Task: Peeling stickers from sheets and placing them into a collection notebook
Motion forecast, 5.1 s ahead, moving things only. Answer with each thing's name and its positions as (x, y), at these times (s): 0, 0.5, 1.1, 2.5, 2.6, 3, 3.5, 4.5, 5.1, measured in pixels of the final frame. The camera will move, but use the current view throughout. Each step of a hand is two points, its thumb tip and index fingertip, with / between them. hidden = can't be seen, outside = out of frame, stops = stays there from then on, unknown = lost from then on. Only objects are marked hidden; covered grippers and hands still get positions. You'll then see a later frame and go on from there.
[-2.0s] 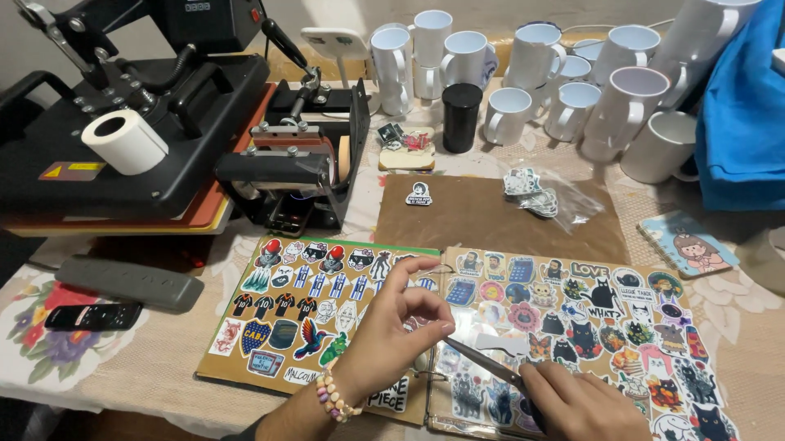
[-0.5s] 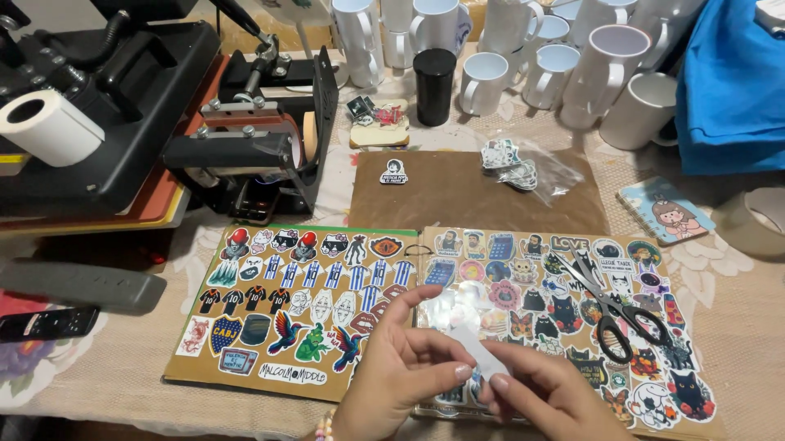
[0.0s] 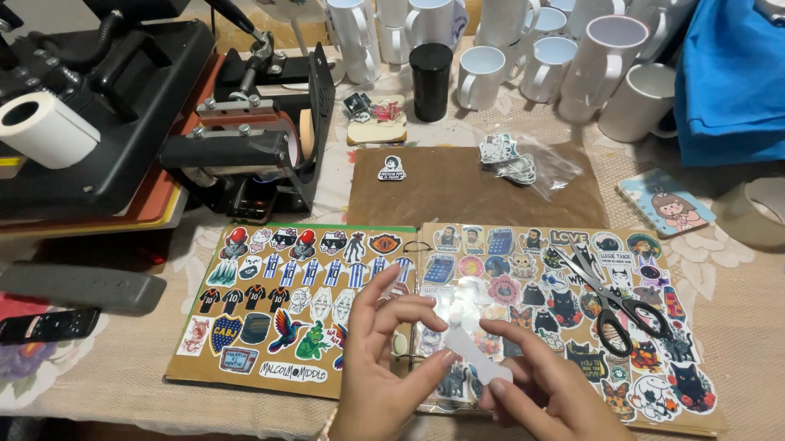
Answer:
Rick and Morty logo sticker: (477, 358) (474, 361) (466, 363) (445, 368) (446, 371) (448, 374) (445, 378) (449, 357) (455, 374)
left hand: (452, 351)/(400, 273) (453, 348)/(412, 266) (454, 354)/(411, 268) (456, 385)/(394, 279) (456, 389)/(392, 281) (458, 393)/(395, 282) (462, 396)/(395, 285) (445, 370)/(412, 278) (460, 389)/(417, 283)
right hand: (496, 388)/(481, 328) (488, 386)/(478, 336) (474, 339)/(472, 332) (500, 390)/(499, 388) (491, 391)/(492, 390) (487, 391)/(491, 391) (480, 380)/(485, 384) (496, 361)/(488, 357) (506, 399)/(499, 385)

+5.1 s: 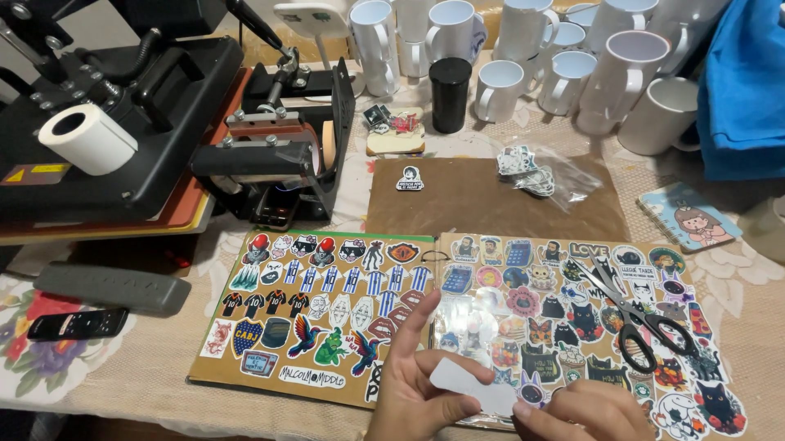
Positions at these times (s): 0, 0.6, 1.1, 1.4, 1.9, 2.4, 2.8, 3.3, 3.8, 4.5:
black-handled scissors: (632, 317) (632, 317) (632, 317) (632, 317) (632, 317) (632, 317) (627, 317) (642, 324) (641, 338) (535, 396)
Rick and Morty logo sticker: (472, 387) (478, 329) stops
left hand: (480, 402)/(436, 294) (466, 383)/(469, 339) (473, 385)/(478, 368) (475, 389)/(482, 372) (488, 408)/(482, 393) (475, 396)/(474, 383) (478, 400)/(476, 385) (489, 376)/(487, 362) (495, 374)/(493, 360) (508, 360)/(505, 343)
right hand: (525, 414)/(518, 400) (523, 361)/(509, 347) (493, 381)/(488, 369) (491, 380)/(499, 388) (497, 395)/(505, 406) (637, 329)/(644, 302) (650, 338)/(648, 308) (670, 353)/(660, 308) (653, 379)/(649, 330) (535, 427)/(531, 432)

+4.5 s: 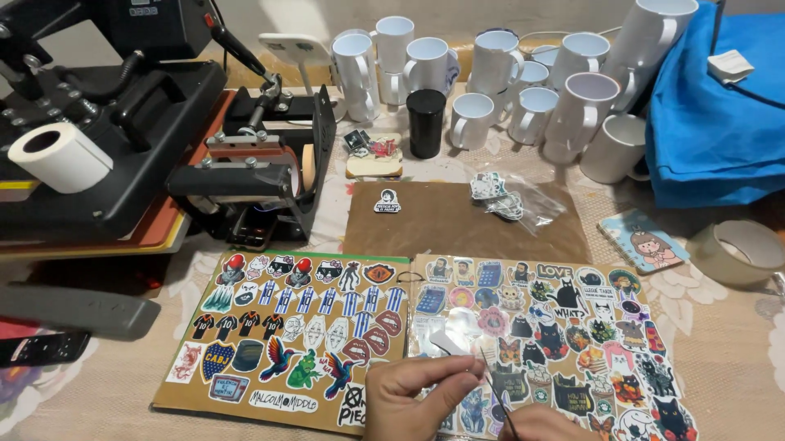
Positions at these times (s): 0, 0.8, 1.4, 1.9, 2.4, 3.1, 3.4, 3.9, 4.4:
black-handled scissors: (505, 414) (501, 415) (503, 397) (534, 367) (580, 332) (575, 334) (563, 333) (556, 321) (556, 321)
Rick and Morty logo sticker: (449, 344) (449, 344) hidden hidden hidden hidden hidden hidden (476, 420)
left hand: (478, 377)/(474, 360) (473, 372)/(468, 353) (453, 354)/(443, 332) (455, 359)/(456, 337) (457, 382)/(478, 358) (460, 379)/(475, 352) (455, 392)/(416, 314) (451, 410)/(417, 334) (468, 440)/(462, 420)
right hand: outside outside (494, 414)/(505, 394) (553, 409)/(545, 352) (580, 366)/(590, 323) (577, 369)/(586, 324) (568, 370)/(574, 323) (486, 417)/(478, 396) outside

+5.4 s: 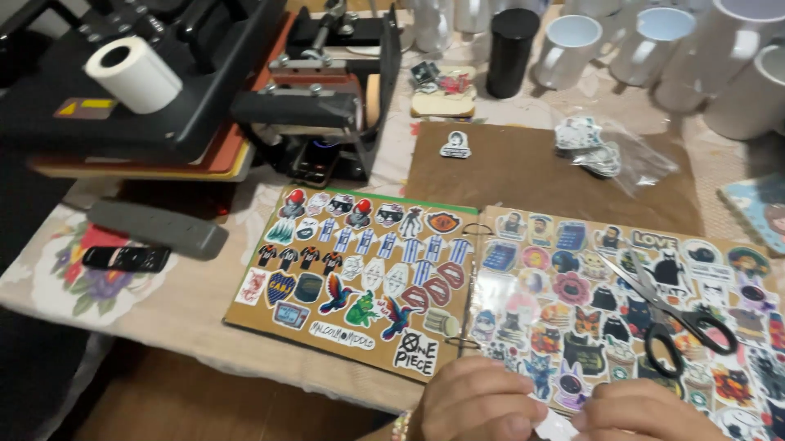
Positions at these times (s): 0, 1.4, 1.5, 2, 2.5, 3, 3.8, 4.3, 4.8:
Rick and Morty logo sticker: (556, 426) (247, 294) (247, 295) (243, 288) (242, 287) (247, 284) (274, 312) stops
retro TV sticker: (291, 315) (291, 315) (291, 315) (291, 315) (280, 315) (285, 314) (348, 275) (374, 291) (360, 295)
left hand: (535, 426)/(534, 419) (238, 298)/(212, 261) (238, 298)/(214, 263) (231, 292)/(210, 265) (229, 292)/(208, 266) (236, 287)/(213, 263) (255, 316)/(257, 260) (258, 322)/(240, 240) (257, 321)/(234, 237)
right hand: outside/(576, 436) (368, 376)/(359, 354) (318, 347)/(318, 331) (299, 324)/(302, 296) (298, 310)/(300, 297) (297, 315)/(308, 295) (356, 285)/(365, 272) (384, 300)/(389, 287) (370, 302)/(377, 291)

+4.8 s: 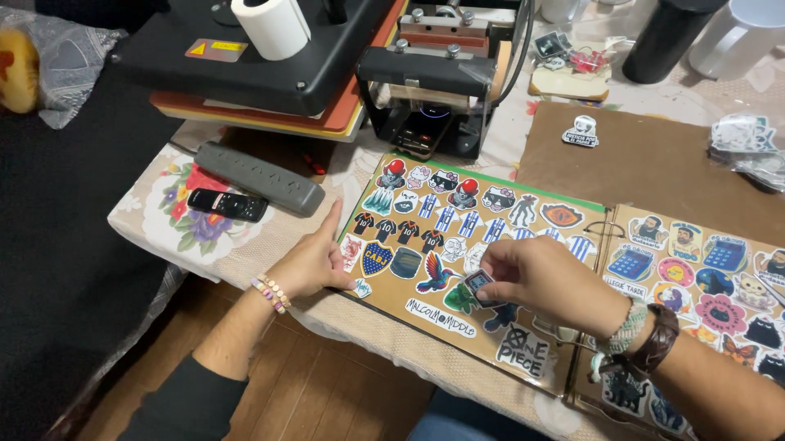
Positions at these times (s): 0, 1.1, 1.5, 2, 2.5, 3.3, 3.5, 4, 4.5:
retro TV sticker: (480, 287) (402, 292) (391, 293) stops
left hand: (352, 292)/(336, 204) (376, 369)/(361, 294) (383, 376)/(362, 298) (389, 368)/(361, 304) (421, 381)/(409, 297) (435, 284)/(414, 220) (432, 285)/(414, 223) (509, 324)/(489, 246) (611, 408)/(629, 337)
right hand: (484, 295)/(490, 283) (405, 291)/(398, 262) (394, 290)/(383, 258) (403, 282)/(386, 260) (507, 257)/(510, 210) outside outside outside outside

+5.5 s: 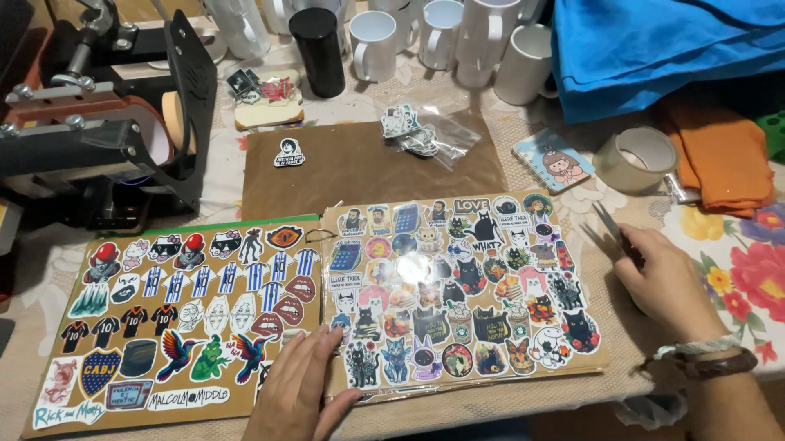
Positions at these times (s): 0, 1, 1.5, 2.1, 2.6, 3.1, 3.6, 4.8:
clear bag of square-piled stickers: (401, 121) (401, 121) (394, 119) (389, 107) (390, 101) (479, 101) (500, 84) (500, 84)
clear bag of round-piled stickers: (433, 141) (433, 141) (433, 141) (433, 141) (433, 141) (433, 141) (426, 142) (413, 120)
left hand: (364, 391)/(334, 335) (345, 353)/(316, 307) (355, 353)/(332, 311) (357, 356)/(326, 304) (348, 343)/(324, 299) (355, 350)/(325, 303) (350, 354)/(331, 318) (381, 114)/(334, 130)
right hand: (625, 262)/(618, 227) (441, 117)/(466, 84) (444, 117)/(467, 107) (440, 67)/(439, 67) (446, 35)/(432, 39) (558, 43)/(562, 15) (429, 147)/(442, 127) (429, 94)/(430, 100)

